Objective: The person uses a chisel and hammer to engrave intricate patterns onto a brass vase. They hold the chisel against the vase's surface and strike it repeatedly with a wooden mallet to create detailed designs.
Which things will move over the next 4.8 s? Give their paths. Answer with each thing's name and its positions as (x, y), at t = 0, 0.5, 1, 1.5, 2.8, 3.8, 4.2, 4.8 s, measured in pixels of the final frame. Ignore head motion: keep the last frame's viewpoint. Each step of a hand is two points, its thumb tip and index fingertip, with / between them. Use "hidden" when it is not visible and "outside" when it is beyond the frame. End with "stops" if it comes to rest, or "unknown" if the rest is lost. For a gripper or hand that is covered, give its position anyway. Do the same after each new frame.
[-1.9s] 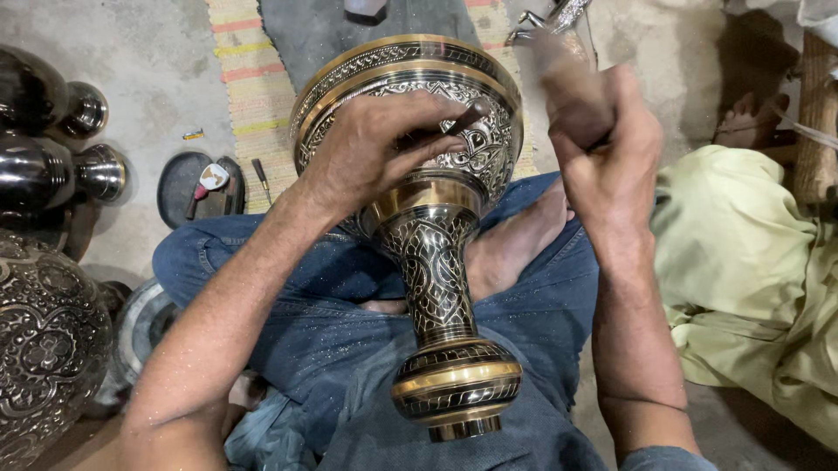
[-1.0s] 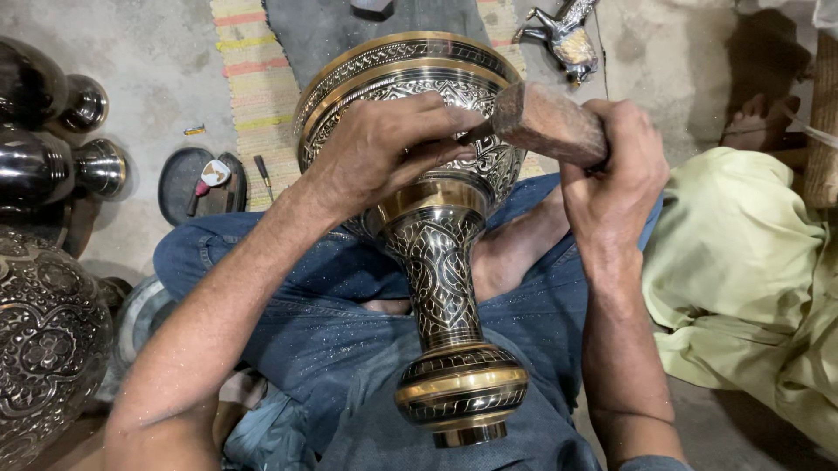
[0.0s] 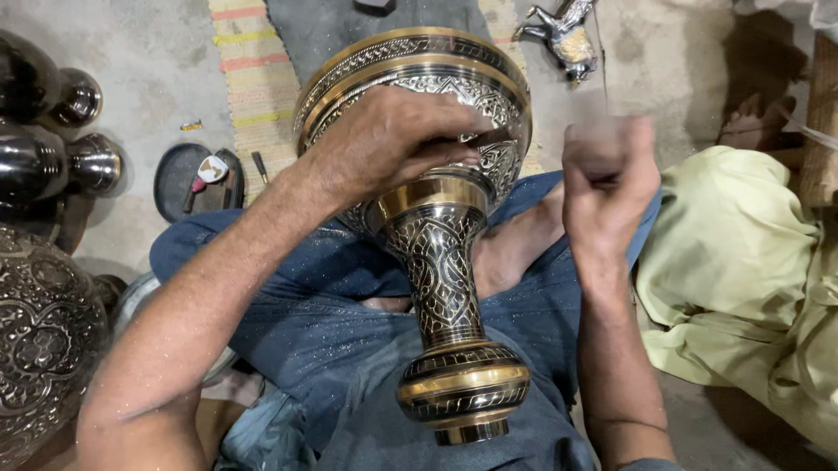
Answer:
wooden mallet stick: (596, 136) (557, 177) (594, 204) (545, 184) (577, 138) (567, 53) (608, 91) (592, 89)
small metal chisel: (487, 137) (496, 163) (494, 165) (486, 168) (305, 11) (501, 30) (513, 75) (510, 72)
engraved black and brass vase: (426, 204) (426, 204) (426, 204) (426, 204) (426, 204) (431, 184) (430, 173) (430, 173)
left hand: (472, 165)/(485, 130) (472, 180)/(501, 159) (472, 181)/(493, 161) (468, 184)/(488, 157) (348, 35)/(339, 5) (481, 84)/(490, 49) (490, 100)/(515, 72) (490, 101)/(509, 70)
right hand: (571, 150)/(613, 119) (554, 148)/(569, 155) (557, 148)/(574, 161) (544, 148)/(564, 155) (551, 160)/(576, 127) (575, 85)/(592, 42) (584, 83)/(611, 72) (587, 104)/(604, 91)

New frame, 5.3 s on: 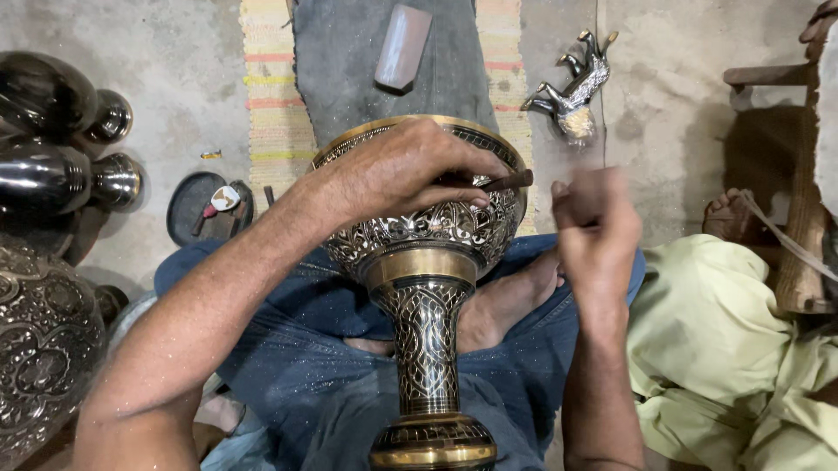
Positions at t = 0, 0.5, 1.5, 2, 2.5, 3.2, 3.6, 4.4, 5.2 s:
wooden mallet stick: (589, 194) (577, 191) (589, 193) (589, 177) (614, 165) (548, 182) (546, 182) (550, 185) (542, 183)
small metal chisel: (505, 182) (503, 184) (494, 186) (490, 175) (488, 175) (478, 185) (477, 185) (474, 189) (468, 191)
left hand: (487, 207)/(513, 179) (483, 208)/(504, 177) (472, 214)/(491, 180) (471, 202)/(488, 166) (470, 202)/(489, 168) (465, 205)/(483, 172) (463, 211)/(481, 177) (463, 211)/(481, 177) (457, 214)/(469, 179)
right hand: (558, 196)/(580, 190) (570, 202)/(591, 194) (574, 203)/(593, 193) (566, 190)/(592, 172) (564, 190)/(589, 181) (574, 202)/(585, 181) (566, 201)/(582, 188) (574, 216)/(588, 188) (565, 211)/(579, 191)

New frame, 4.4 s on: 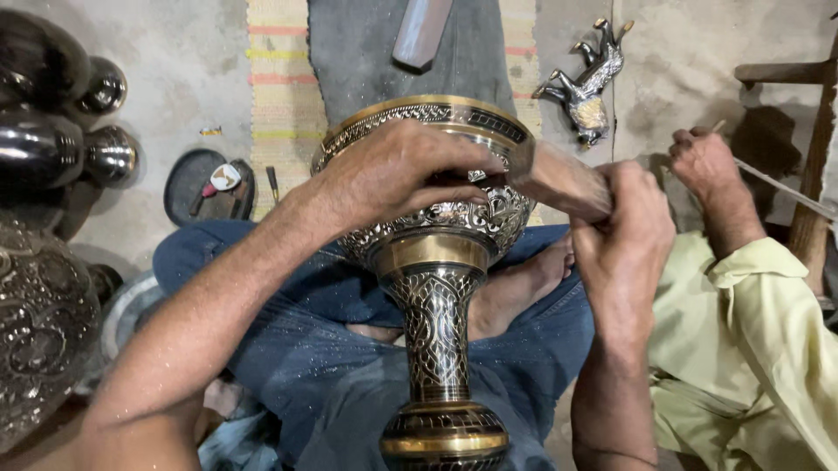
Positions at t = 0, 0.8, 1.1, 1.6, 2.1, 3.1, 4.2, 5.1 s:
wooden mallet stick: (563, 181) (557, 178) (609, 174) (547, 168) (565, 172) (528, 176) (326, 55) (353, 78)
small metal chisel: (491, 181) (485, 182) (491, 182) (473, 177) (475, 184) (446, 193) (327, 177) (333, 178)
left hand: (479, 202)/(499, 169) (472, 205)/(486, 170) (469, 205)/(486, 177) (467, 203)/(476, 172) (460, 205)/(476, 173) (450, 208)/(458, 179) (352, 180)/(345, 178) (360, 186)/(352, 176)
right hand: (584, 212)/(602, 186) (577, 207)/(595, 188) (567, 180)/(599, 180) (577, 200)/(591, 177) (572, 197)/(591, 172) (571, 197)/(577, 166) (320, 67)/(304, 39) (345, 83)/(309, 60)

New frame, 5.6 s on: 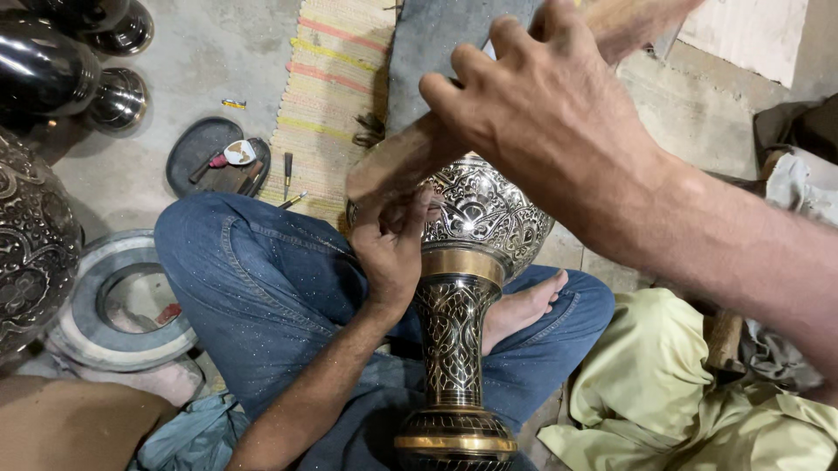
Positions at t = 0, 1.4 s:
wooden mallet stick: (511, 92) (487, 103)
small metal chisel: (403, 199) (401, 174)
right hand: (487, 117)/(462, 75) (489, 122)/(484, 81)

